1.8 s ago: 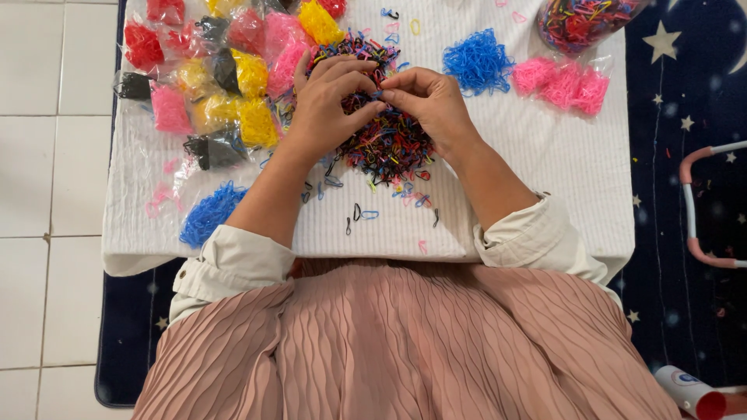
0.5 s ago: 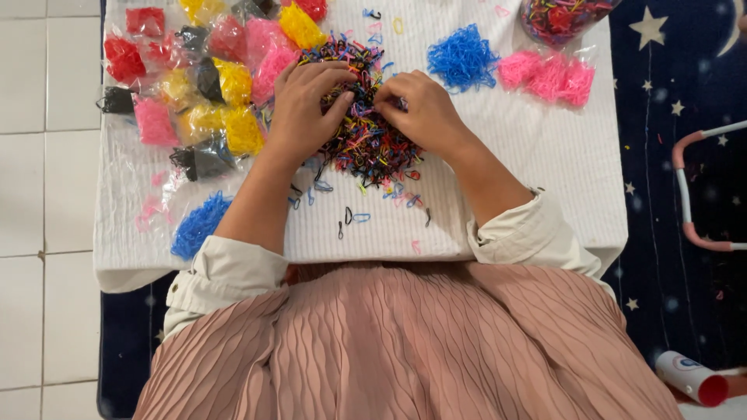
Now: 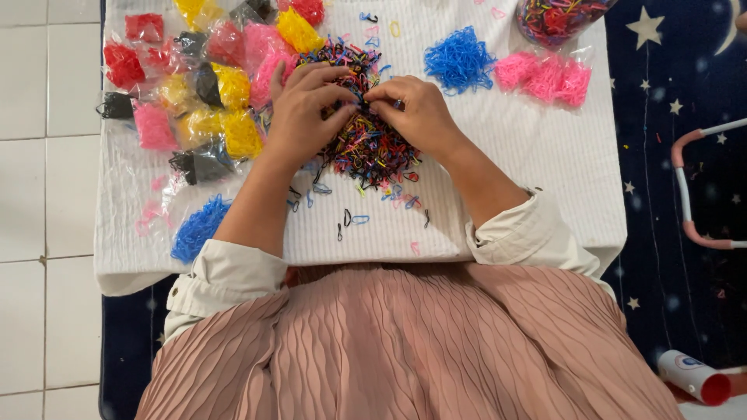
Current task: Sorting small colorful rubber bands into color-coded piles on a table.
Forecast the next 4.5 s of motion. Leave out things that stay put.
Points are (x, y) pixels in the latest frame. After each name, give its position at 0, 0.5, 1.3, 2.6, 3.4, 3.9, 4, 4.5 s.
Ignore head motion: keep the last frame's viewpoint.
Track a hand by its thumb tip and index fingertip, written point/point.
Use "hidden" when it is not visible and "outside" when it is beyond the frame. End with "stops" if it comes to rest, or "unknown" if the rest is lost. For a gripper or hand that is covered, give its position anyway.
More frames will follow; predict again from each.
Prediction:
left hand: (356, 106)/(354, 102) (348, 95)/(349, 93) (372, 139)/(369, 134) (317, 68)/(324, 66) (343, 104)/(333, 97) (324, 88)/(334, 77) (344, 93)/(345, 82) (353, 101)/(346, 99)
right hand: (373, 104)/(365, 97) (381, 134)/(374, 128) (386, 99)/(382, 98) (381, 150)/(364, 101) (359, 96)/(361, 82) (373, 92)/(369, 90) (370, 92)/(367, 90) (363, 98)/(358, 96)

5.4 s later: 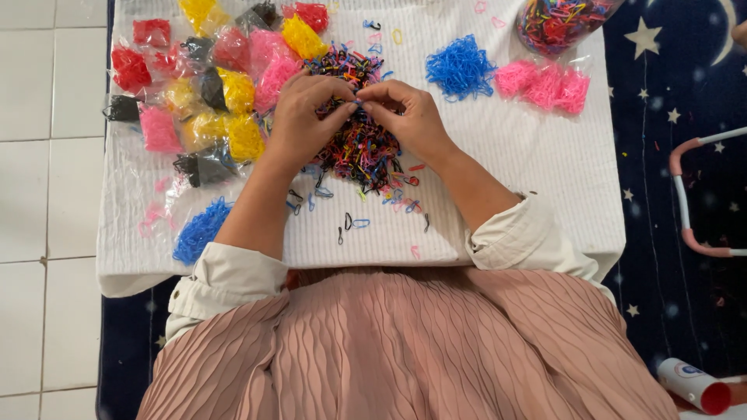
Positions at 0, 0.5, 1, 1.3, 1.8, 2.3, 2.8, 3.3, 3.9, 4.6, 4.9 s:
small blue rubber band: (358, 102) (388, 77) hidden hidden hidden hidden hidden hidden hidden hidden hidden
left hand: (355, 104)/(351, 100) (353, 111)/(355, 95) (353, 111)/(353, 94) (362, 110)/(361, 101) (358, 105)/(355, 106) (358, 104)/(354, 103) (372, 156)/(379, 139) (355, 103)/(350, 103) (323, 91)/(326, 87) (333, 98)/(332, 94) (348, 108)/(347, 104)
right hand: (364, 106)/(359, 97) (391, 78)/(390, 87) (372, 122)/(376, 122) (372, 108)/(375, 108) (367, 112)/(366, 112) (364, 109)/(360, 107) (404, 82)/(401, 79) (368, 114)/(370, 111) (371, 137)/(370, 135) (373, 113)/(372, 110) (375, 109)/(367, 106)

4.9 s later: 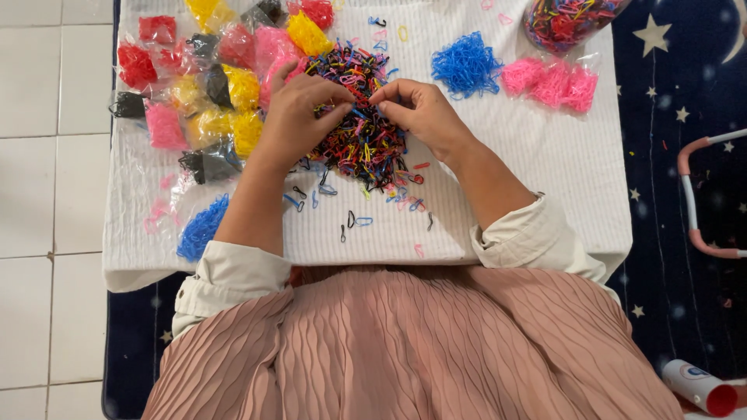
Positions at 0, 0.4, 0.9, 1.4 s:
left hand: (352, 106)/(351, 101) (351, 110)/(353, 109) (358, 108)/(354, 108) (345, 92)/(341, 94)
right hand: (380, 107)/(372, 104) (374, 113)/(367, 109) (367, 114)/(361, 102) (427, 65)/(424, 58)

